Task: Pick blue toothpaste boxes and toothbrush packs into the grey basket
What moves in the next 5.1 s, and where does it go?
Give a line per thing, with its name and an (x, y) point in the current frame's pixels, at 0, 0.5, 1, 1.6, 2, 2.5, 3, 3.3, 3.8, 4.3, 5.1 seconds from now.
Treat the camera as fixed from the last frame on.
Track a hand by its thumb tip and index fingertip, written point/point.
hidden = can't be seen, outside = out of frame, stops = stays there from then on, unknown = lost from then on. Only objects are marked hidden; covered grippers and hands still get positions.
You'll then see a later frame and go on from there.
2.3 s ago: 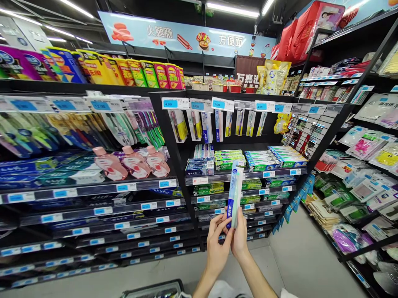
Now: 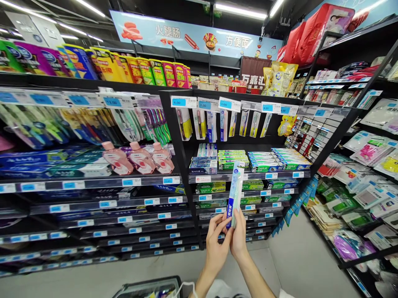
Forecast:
light blue toothbrush pack: (235, 195) (231, 194) (231, 194) (230, 194) (230, 195) (228, 195) (230, 195) (230, 193) (229, 163) (229, 137) (221, 128)
left hand: (229, 227)/(231, 218) (226, 227)/(228, 218) (227, 227)/(229, 218) (226, 228)/(229, 219) (226, 228)/(229, 219) (225, 228)/(228, 219) (226, 228)/(229, 219) (225, 229)/(229, 219) (220, 231)/(225, 225) (215, 233)/(220, 229) (197, 240)/(202, 234)
right hand: (235, 209)/(231, 208) (231, 208)/(224, 210) (234, 208)/(227, 212) (232, 210)/(227, 214) (233, 209)/(228, 213) (231, 210)/(226, 213) (231, 211)/(228, 212) (231, 205)/(227, 209) (231, 178)/(227, 180) (231, 148)/(228, 151) (222, 131)/(222, 137)

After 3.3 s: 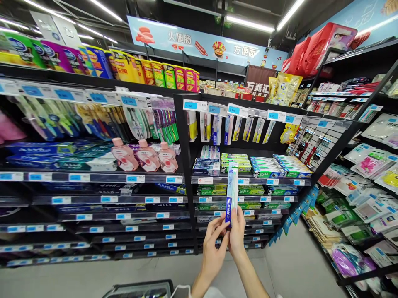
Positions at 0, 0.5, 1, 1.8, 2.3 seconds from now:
light blue toothbrush pack: (232, 195) (233, 166) (235, 141) (226, 132) hidden
left hand: (226, 231)/(230, 222) (221, 233)/(226, 227) (216, 234)/(221, 231) (198, 241)/(202, 235) (182, 256)/(183, 244)
right hand: (233, 208)/(229, 211) (235, 180)/(230, 182) (237, 152)/(233, 154) (227, 135)/(227, 140) (215, 159)/(215, 155)

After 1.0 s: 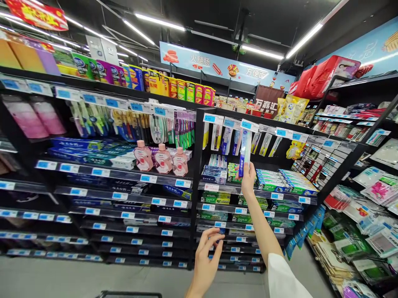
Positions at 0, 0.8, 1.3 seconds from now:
light blue toothbrush pack: (245, 152) (236, 143) hidden
left hand: (220, 240)/(225, 238) (202, 245)/(206, 241) (184, 260)/(187, 247)
right hand: (246, 162)/(243, 164) (237, 146)/(236, 151) (224, 167)/(224, 163)

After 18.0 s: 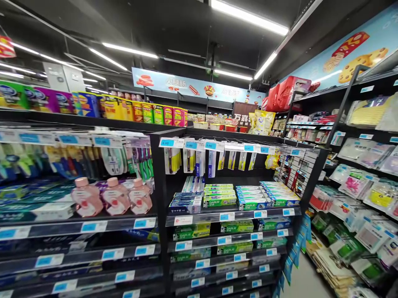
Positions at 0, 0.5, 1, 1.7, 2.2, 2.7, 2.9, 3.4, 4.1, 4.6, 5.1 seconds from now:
white and blue toothbrush pack: hidden hidden (232, 294) (227, 295) (211, 289) (217, 289) (216, 284) (209, 288) (209, 290) outside (206, 240)

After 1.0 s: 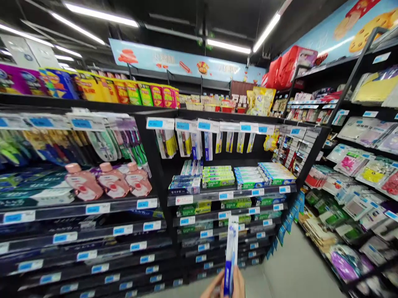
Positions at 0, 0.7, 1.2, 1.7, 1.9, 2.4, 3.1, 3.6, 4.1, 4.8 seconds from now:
white and blue toothbrush pack: (231, 256) (227, 256) (213, 253) (218, 252) (217, 249) (212, 252) (212, 254) (210, 262) (206, 215) (187, 157)
left hand: (223, 275)/(218, 260) (222, 297)/(220, 276) (214, 285)/(216, 271) (212, 283)/(213, 270) (215, 289)/(216, 276) (210, 295)/(209, 276) (209, 297)/(209, 281) outside/(210, 283) (200, 297)/(206, 283) outside
right hand: (231, 260)/(223, 265) (233, 267)/(217, 289) (215, 278)/(218, 273) (217, 275)/(219, 275) (218, 276)/(223, 279) (210, 281)/(222, 262) (210, 283)/(222, 266) (212, 283)/(216, 271) (208, 229)/(210, 218) (189, 165)/(193, 157)

